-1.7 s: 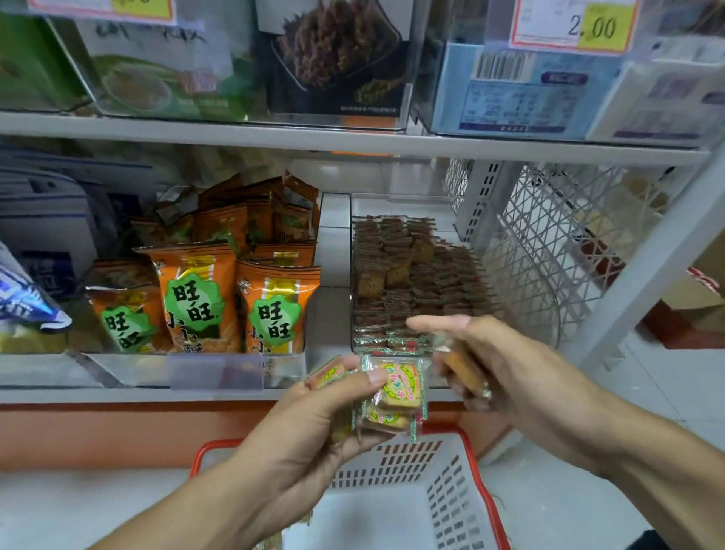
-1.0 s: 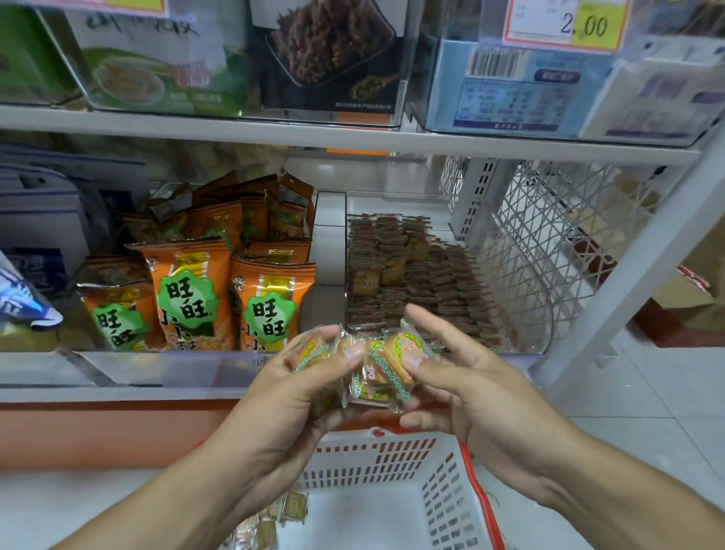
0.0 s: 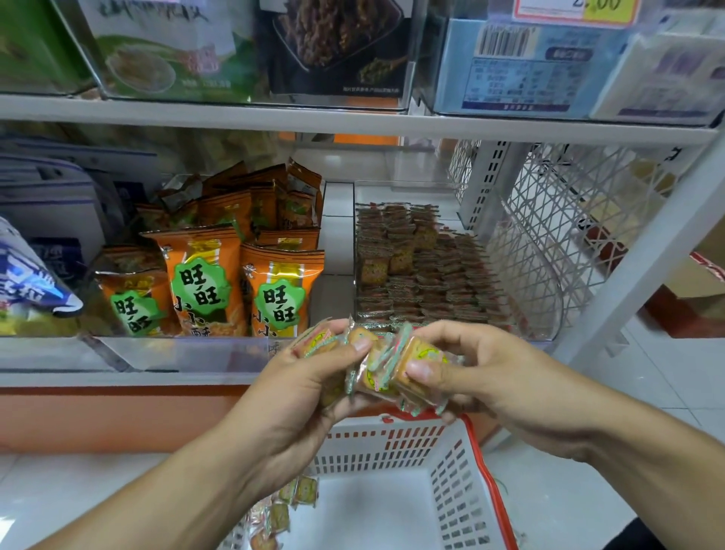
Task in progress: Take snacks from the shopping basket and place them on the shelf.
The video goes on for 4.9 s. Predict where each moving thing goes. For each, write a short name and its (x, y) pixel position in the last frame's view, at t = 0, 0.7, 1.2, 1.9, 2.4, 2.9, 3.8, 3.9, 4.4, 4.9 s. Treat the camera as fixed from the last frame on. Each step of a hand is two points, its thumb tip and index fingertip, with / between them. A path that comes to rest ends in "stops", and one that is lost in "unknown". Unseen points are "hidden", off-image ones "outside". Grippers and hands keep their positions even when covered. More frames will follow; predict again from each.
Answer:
bunch of wrapped biscuit packets: (365, 363) (319, 323) (364, 302) (374, 315) (368, 314) (352, 312) (349, 316) (348, 317) (345, 295) (344, 303)
small stack of wrapped biscuits: (419, 370) (388, 331) (459, 236) (434, 249) (425, 244) (424, 236) stops
left hand: (369, 356)/(359, 327) (348, 316)/(311, 283) (390, 322)/(377, 282) (400, 339)/(389, 299) (397, 334)/(384, 296) (377, 324)/(360, 293) (368, 318)/(351, 294) (367, 316)/(351, 293) (365, 297)/(353, 267) (357, 293)/(361, 273)
right hand: (411, 371)/(393, 357) (382, 336)/(342, 320) (444, 264)/(448, 238) (435, 272)/(436, 229) (445, 263)/(446, 219) (386, 306)/(372, 274) (382, 256)/(377, 250) (383, 262)/(377, 252) (390, 300)/(396, 279) (380, 303)/(357, 293)

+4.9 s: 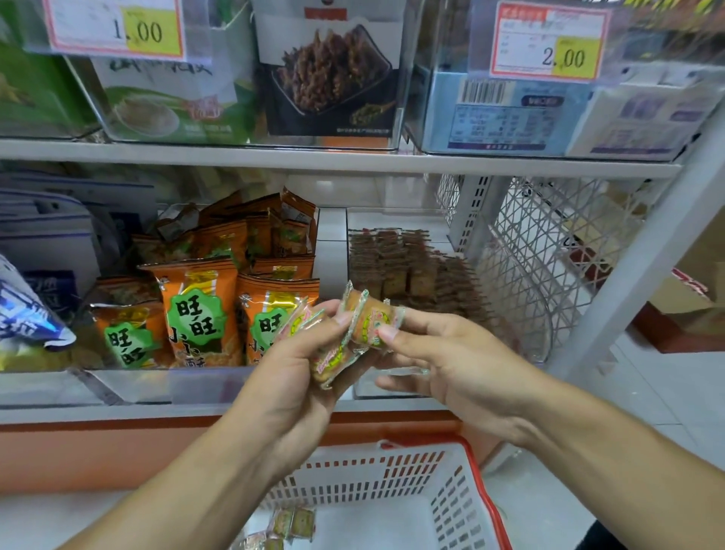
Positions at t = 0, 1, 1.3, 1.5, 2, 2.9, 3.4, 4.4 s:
bunch of wrapped biscuit packets: (340, 332) (343, 361) (348, 367) (350, 367) (356, 372) (377, 346) (371, 329) (443, 252)
small stack of wrapped biscuits: (372, 321) (411, 285) (425, 262) (443, 266) (429, 281) stops
left hand: (352, 323)/(356, 302) (385, 348)/(371, 334) (388, 351)/(373, 335) (387, 356)/(375, 338) (394, 362)/(379, 344) (355, 318)/(395, 332) (342, 304)/(384, 285) (449, 370)/(430, 308)
right hand: (376, 331)/(352, 321) (406, 297)/(404, 269) (406, 286)/(416, 246) (437, 269)/(444, 252) (433, 294)/(429, 264) (379, 364)/(384, 328) (378, 339)/(349, 344) (456, 249)/(450, 224)

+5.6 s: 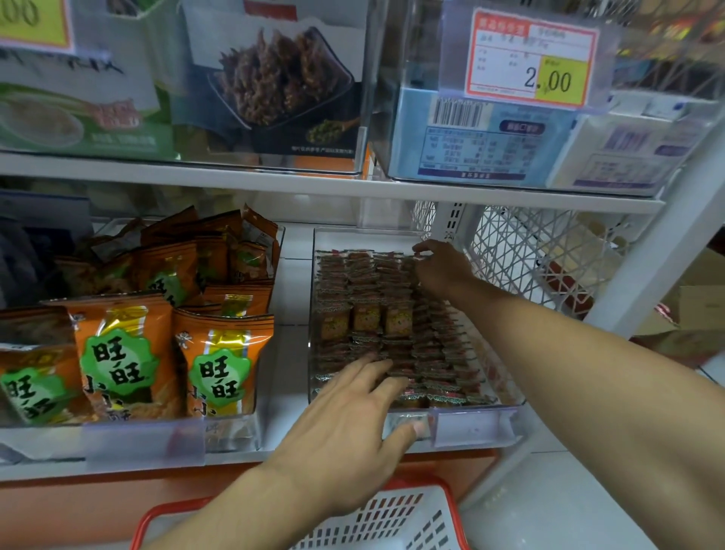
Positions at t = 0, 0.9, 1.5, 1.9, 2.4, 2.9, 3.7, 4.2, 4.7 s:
left hand: (428, 418)/(411, 360) (427, 421)/(407, 377) (417, 445)/(406, 374) (405, 446)/(410, 366) (367, 513)/(379, 442) outside/(324, 529) outside outside outside
right hand: (416, 265)/(413, 247) (424, 275)/(424, 250) (405, 317)/(407, 293) (412, 318)/(405, 276) (415, 319)/(410, 295) (346, 352)/(345, 357) outside outside outside

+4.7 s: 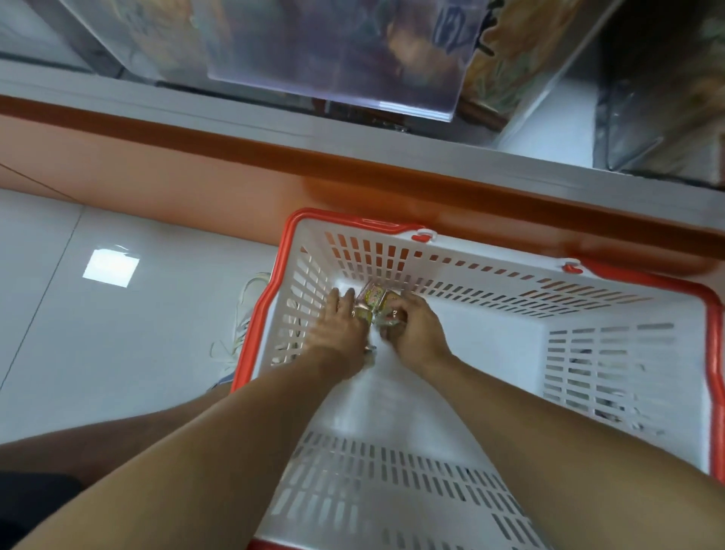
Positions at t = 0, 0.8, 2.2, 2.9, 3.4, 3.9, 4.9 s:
bunch of yellow and orange biscuit packets: (374, 308) (376, 343) outside outside outside hidden hidden
left hand: (371, 353)/(359, 325) (377, 386)/(377, 364) unknown
right hand: (399, 319)/(397, 304) (372, 354)/(376, 321) unknown

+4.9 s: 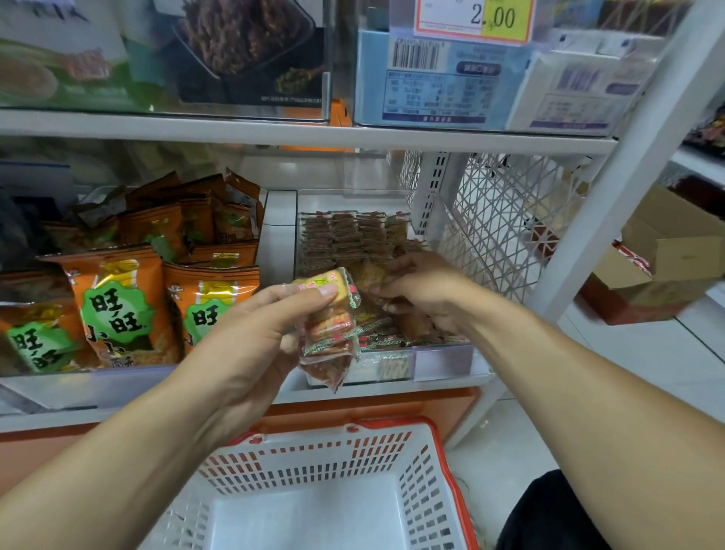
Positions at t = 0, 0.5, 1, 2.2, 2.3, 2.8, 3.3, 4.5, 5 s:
bunch of yellow and orange biscuit packets: (328, 323) (327, 336) (342, 336) (349, 331) (350, 331) (362, 337) (366, 349) (372, 350) (365, 343)
few yellow-label biscuit packets: (372, 278) (373, 284) (395, 271) (402, 272) (402, 272) (384, 277) (366, 282) (419, 248) (407, 257)
left hand: (333, 294)/(326, 297) (335, 306)/(329, 309) (358, 308)/(352, 308) (348, 297)/(359, 300) (337, 301)/(361, 298) (356, 304)/(373, 300) (370, 323)/(381, 317) (373, 321)/(384, 313) (364, 314)/(376, 311)
right hand: (370, 294)/(382, 276) (363, 305)/(353, 283) (386, 287)/(386, 253) (416, 298)/(419, 291) (405, 277)/(396, 273) (369, 305)/(353, 301) (367, 286)/(364, 256) (418, 259)/(422, 232) (404, 260)/(415, 220)

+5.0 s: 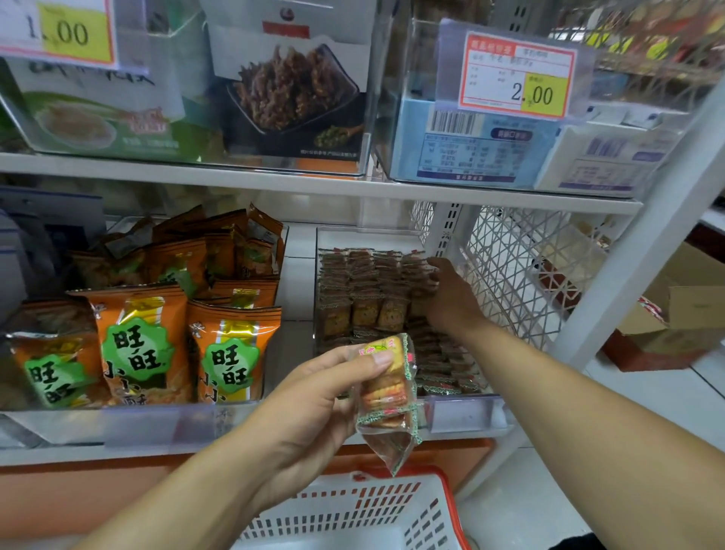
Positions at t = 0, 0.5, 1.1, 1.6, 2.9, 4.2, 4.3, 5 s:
bunch of yellow and orange biscuit packets: (387, 395) (379, 385) (340, 339) (359, 390) (372, 393) (377, 418) (376, 417) (355, 395)
yellow-label biscuit packet: hidden hidden (397, 332) (382, 341) (411, 342) (430, 301) (431, 297) hidden
left hand: (390, 366)/(398, 359) (377, 352)/(393, 346) (330, 323)/(344, 314) (365, 363)/(372, 356) (356, 378)/(374, 381) (395, 414)/(386, 391) (391, 414)/(385, 391) (367, 398)/(344, 362)
right hand: (420, 300)/(431, 261) (425, 302)/(422, 260) (407, 346)/(401, 320) (413, 367)/(390, 348) (409, 361)/(393, 337) (446, 318)/(431, 272) (443, 314)/(439, 269) (378, 346)/(372, 321)

